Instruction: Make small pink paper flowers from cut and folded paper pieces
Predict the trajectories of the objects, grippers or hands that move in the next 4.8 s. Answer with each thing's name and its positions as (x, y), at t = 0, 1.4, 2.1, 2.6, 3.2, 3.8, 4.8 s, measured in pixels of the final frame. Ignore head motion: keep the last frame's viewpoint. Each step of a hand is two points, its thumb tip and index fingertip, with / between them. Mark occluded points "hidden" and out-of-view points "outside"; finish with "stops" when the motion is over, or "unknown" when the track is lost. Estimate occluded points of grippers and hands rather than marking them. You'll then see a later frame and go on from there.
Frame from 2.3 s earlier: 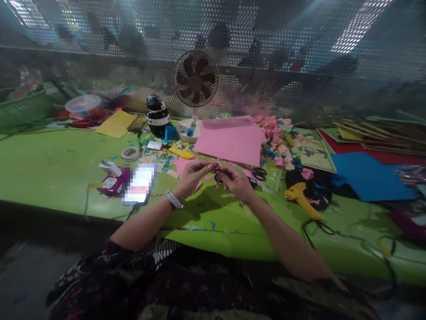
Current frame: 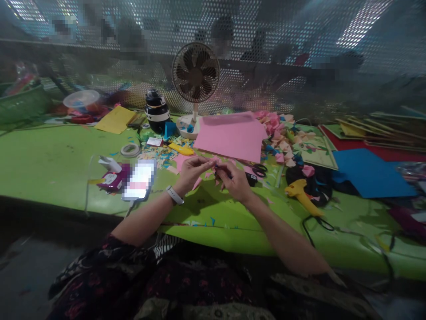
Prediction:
thin blue pen-like tool: (225, 172) hidden (223, 172) (229, 169) (232, 166) (237, 164) hidden
left hand: (216, 163)/(211, 165) (208, 157)/(205, 158) (203, 150)/(201, 153) (212, 163)/(211, 166) (222, 174)/(221, 171) (220, 172)/(219, 168) (215, 161)/(214, 161)
right hand: (216, 170)/(214, 169) (216, 170)/(214, 172) (215, 174)/(220, 173) (219, 171)/(220, 175) (221, 164)/(223, 169) (225, 160)/(229, 166) (222, 166)/(218, 170)

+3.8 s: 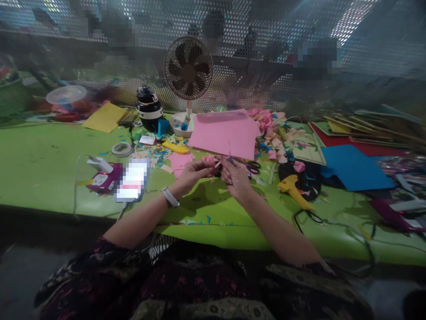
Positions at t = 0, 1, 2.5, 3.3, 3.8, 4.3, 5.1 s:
thin blue pen-like tool: (231, 161) hidden hidden (218, 170) hidden hidden hidden
left hand: (215, 170)/(214, 166) (209, 159)/(209, 159) (214, 165)/(211, 165) (210, 160)/(203, 165) (211, 161)/(209, 159) (209, 161)/(206, 159) (210, 160)/(203, 161)
right hand: (220, 158)/(224, 163) (216, 163)/(213, 167) (217, 164)/(217, 174) (209, 170)/(209, 167) (209, 170)/(210, 168) (213, 164)/(210, 166) (212, 167)/(209, 167)

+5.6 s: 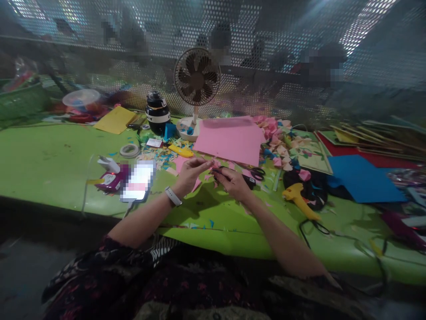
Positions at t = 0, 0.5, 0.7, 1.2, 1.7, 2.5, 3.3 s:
thin blue pen-like tool: hidden (222, 174) (223, 174) (223, 174) (223, 173) (221, 172) (206, 211)
left hand: (212, 164)/(208, 164) (211, 161)/(207, 164) (213, 163)/(209, 165) (214, 164)/(213, 164) (213, 163)/(209, 166) (197, 147)/(195, 150) (217, 172)/(218, 170)
right hand: (214, 174)/(212, 180) (213, 175)/(212, 169) (214, 173)/(210, 172) (215, 172)/(211, 174) (217, 172)/(213, 170) (215, 172)/(212, 172) (219, 171)/(214, 165)

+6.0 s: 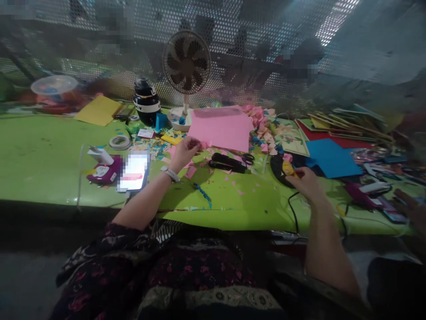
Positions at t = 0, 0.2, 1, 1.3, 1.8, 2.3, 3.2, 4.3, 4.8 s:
yellow hot glue gun: (290, 170) (280, 167) (225, 150) stops

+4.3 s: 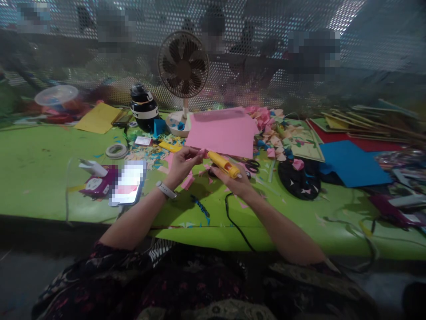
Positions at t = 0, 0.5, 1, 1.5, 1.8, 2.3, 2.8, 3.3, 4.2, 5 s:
small pink paper flower: (204, 153) (204, 153) (204, 153) (203, 149) (200, 148) (199, 144) (206, 155) (208, 158) (211, 162) (211, 162)
yellow hot glue gun: (224, 165) (224, 165) (262, 163) (282, 179) (288, 183) (289, 187) stops
left hand: (205, 155)/(201, 155) (204, 154)/(200, 154) (202, 153)/(198, 154) (200, 151)/(196, 153) (196, 148)/(193, 150) (194, 145)/(191, 148) (204, 154)/(199, 156) (211, 163)/(204, 159) (213, 167)/(206, 162) (214, 168)/(207, 162)
right hand: (211, 168)/(213, 170) (211, 169)/(211, 173) (246, 170)/(252, 171) (276, 188)/(284, 181) (283, 188)/(288, 182) (213, 193)/(212, 192) (212, 181)/(212, 183) (214, 162)/(215, 163) stops

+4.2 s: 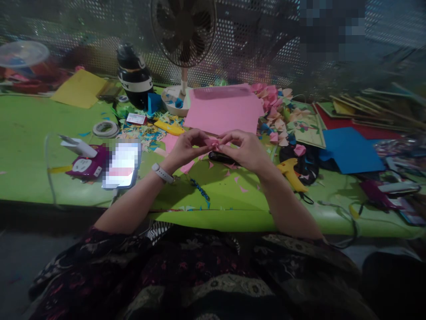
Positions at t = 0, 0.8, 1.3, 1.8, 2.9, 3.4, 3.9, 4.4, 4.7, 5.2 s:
small pink paper flower: (214, 144) (214, 144) (214, 141) (217, 139) (219, 141) (215, 136) (218, 136) (218, 137) (218, 133) (214, 134)
left hand: (216, 150)/(208, 144) (217, 150)/(209, 144) (216, 147)/(209, 143) (215, 145)/(212, 142) (213, 143)/(211, 140) (211, 138)/(210, 133) (211, 141)/(215, 134) (211, 142)/(215, 136) (210, 141)/(214, 136) (205, 136)/(205, 133)
right hand: (216, 147)/(220, 148) (218, 147)/(221, 147) (217, 144)/(223, 143) (218, 143)/(224, 130) (225, 138)/(227, 129) (222, 141)/(223, 134) (218, 143)/(217, 138) (219, 143)/(216, 141) (222, 140)/(218, 138) (224, 137)/(219, 136)

